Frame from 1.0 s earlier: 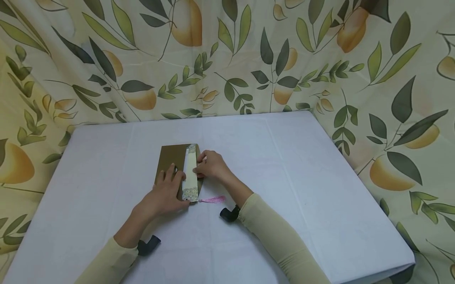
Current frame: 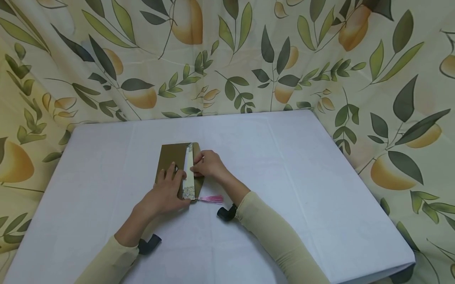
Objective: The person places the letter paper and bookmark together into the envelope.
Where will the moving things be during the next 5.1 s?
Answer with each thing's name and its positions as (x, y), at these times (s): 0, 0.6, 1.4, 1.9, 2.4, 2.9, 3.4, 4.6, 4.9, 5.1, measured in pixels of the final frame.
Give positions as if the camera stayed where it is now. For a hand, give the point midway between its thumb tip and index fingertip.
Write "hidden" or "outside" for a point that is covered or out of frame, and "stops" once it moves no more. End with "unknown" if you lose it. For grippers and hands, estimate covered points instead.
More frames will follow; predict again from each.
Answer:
right hand: (201, 167) (201, 167) (205, 177) (211, 198) (203, 181) (199, 178) (197, 174) (212, 167) stops

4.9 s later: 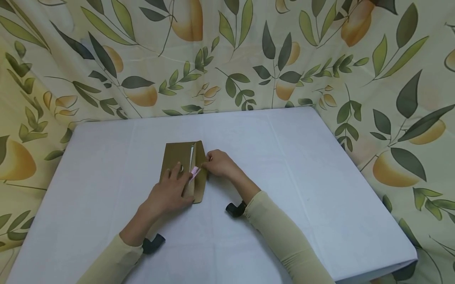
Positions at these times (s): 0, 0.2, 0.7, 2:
left hand: (200, 185) (198, 180) (191, 178) (190, 176)
right hand: (213, 166) (214, 164) (208, 156) (190, 167)

